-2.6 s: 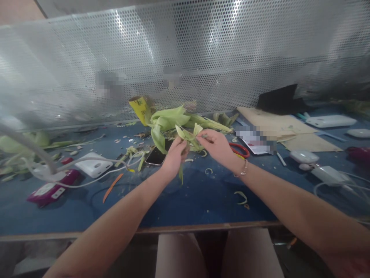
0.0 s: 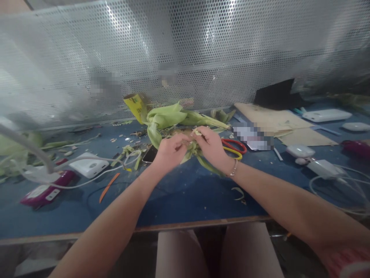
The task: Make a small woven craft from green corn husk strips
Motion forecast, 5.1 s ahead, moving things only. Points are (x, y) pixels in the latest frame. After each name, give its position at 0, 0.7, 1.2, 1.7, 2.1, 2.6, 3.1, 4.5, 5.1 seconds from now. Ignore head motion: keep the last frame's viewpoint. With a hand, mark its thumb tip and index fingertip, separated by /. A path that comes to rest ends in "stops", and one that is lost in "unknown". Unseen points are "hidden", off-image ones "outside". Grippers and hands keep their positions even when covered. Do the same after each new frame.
left hand: (186, 146)/(193, 143) (183, 147)/(191, 146) (187, 145)/(188, 148) (186, 152)/(182, 158) (183, 156)/(182, 160) (183, 145)/(180, 151) (185, 145)/(179, 152) (192, 148)/(185, 153) (187, 144)/(184, 147)

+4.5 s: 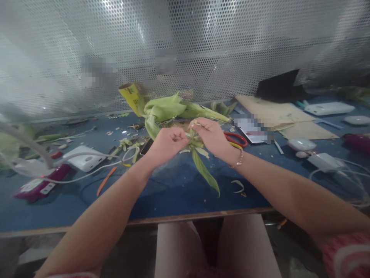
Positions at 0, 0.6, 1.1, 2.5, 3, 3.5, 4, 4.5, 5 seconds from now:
green corn husk craft: (194, 144) (192, 142) (190, 142) (191, 145) (190, 151) (187, 156) (191, 151) stops
left hand: (191, 141)/(184, 146) (186, 137)/(183, 140) (187, 139)/(172, 146) (186, 138)/(187, 139) (190, 141)/(193, 143) (188, 144)/(191, 149) (192, 143)/(191, 147) (188, 141)/(189, 144) (191, 139)/(190, 142)
right hand: (192, 124)/(194, 132) (191, 132)/(193, 132) (193, 138)/(201, 142) (197, 143)/(197, 147) (196, 149)/(196, 153) (194, 147)/(194, 150) (194, 135)/(194, 136) (196, 142)/(191, 144) (192, 143)/(190, 144)

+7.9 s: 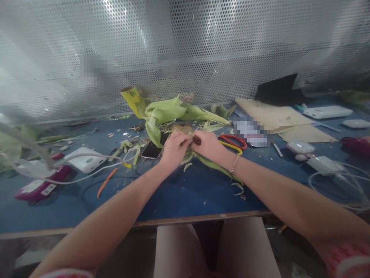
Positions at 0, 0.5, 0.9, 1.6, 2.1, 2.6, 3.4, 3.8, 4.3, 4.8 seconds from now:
green corn husk craft: (190, 154) (194, 153) (195, 150) (193, 151) (190, 145) (189, 145) (181, 144) (180, 144) (188, 145) (190, 135)
left hand: (189, 141)/(191, 144) (189, 140)/(190, 143) (187, 138)/(189, 143) (188, 139)/(190, 142) (186, 138)/(185, 141) (181, 138)/(180, 141) (176, 131)/(171, 135) (174, 132)/(168, 134) (183, 131)/(182, 136) unknown
right hand: (193, 144)/(193, 145) (189, 144)/(191, 145) (196, 142)/(193, 143) (194, 142)/(194, 141) (191, 132)/(196, 134) (192, 131)/(196, 134) (186, 136)/(191, 142) (187, 138)/(191, 145) (185, 145)/(189, 139) (195, 127)/(199, 130)

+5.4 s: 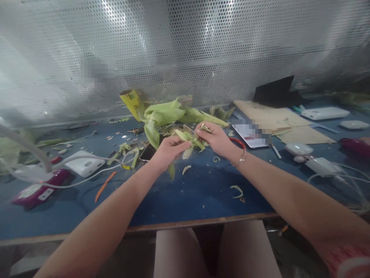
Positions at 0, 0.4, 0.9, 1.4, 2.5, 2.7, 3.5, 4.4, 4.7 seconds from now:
green corn husk craft: (191, 140) (188, 140) (186, 142) (186, 141) (184, 138) (181, 135) (180, 138) (180, 139) (185, 142)
left hand: (193, 142)/(185, 148) (193, 142)/(191, 142) (188, 136)/(186, 144) (190, 138)/(184, 142) (183, 132)/(181, 137) (178, 131)/(176, 136) (176, 131)/(175, 134) (174, 131)/(176, 134) (187, 135)/(187, 137)
right hand: (195, 131)/(196, 134) (190, 132)/(192, 133) (188, 137)/(192, 138) (190, 135)/(192, 136) (189, 133)/(194, 128) (179, 150)/(185, 147) (186, 145)/(193, 149) (187, 147)/(188, 143) (187, 141)/(190, 144)

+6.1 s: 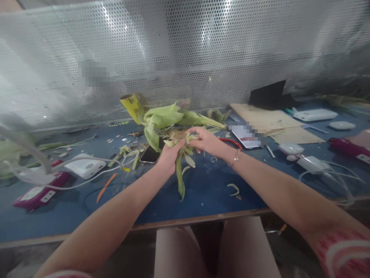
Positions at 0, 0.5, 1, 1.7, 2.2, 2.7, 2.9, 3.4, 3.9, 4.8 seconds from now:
green corn husk craft: (183, 148) (180, 141) (175, 137) (168, 133) (169, 133) (167, 132) (168, 132) (166, 130) (165, 130) (171, 135)
scissors with red and yellow handles: (228, 141) (214, 145) (211, 126) (209, 131) (201, 137) (201, 137) (199, 137) (195, 139) (195, 139) (204, 121)
left hand: (188, 138)/(185, 138) (176, 133)/(169, 137) (171, 131)/(167, 131) (160, 129)/(160, 131) (164, 129)/(162, 131) (165, 129)/(163, 128) (167, 130)/(165, 127) (167, 130)/(163, 129) (167, 131)/(162, 127) (172, 132)/(163, 131)
right hand: (187, 143)/(185, 135) (221, 150)/(223, 150) (212, 133)/(216, 133) (205, 137)/(210, 132) (200, 143)/(207, 139) (200, 144)/(205, 139) (198, 144)/(205, 140) (194, 144)/(202, 143) (193, 142)/(203, 143) (199, 126)/(210, 128)

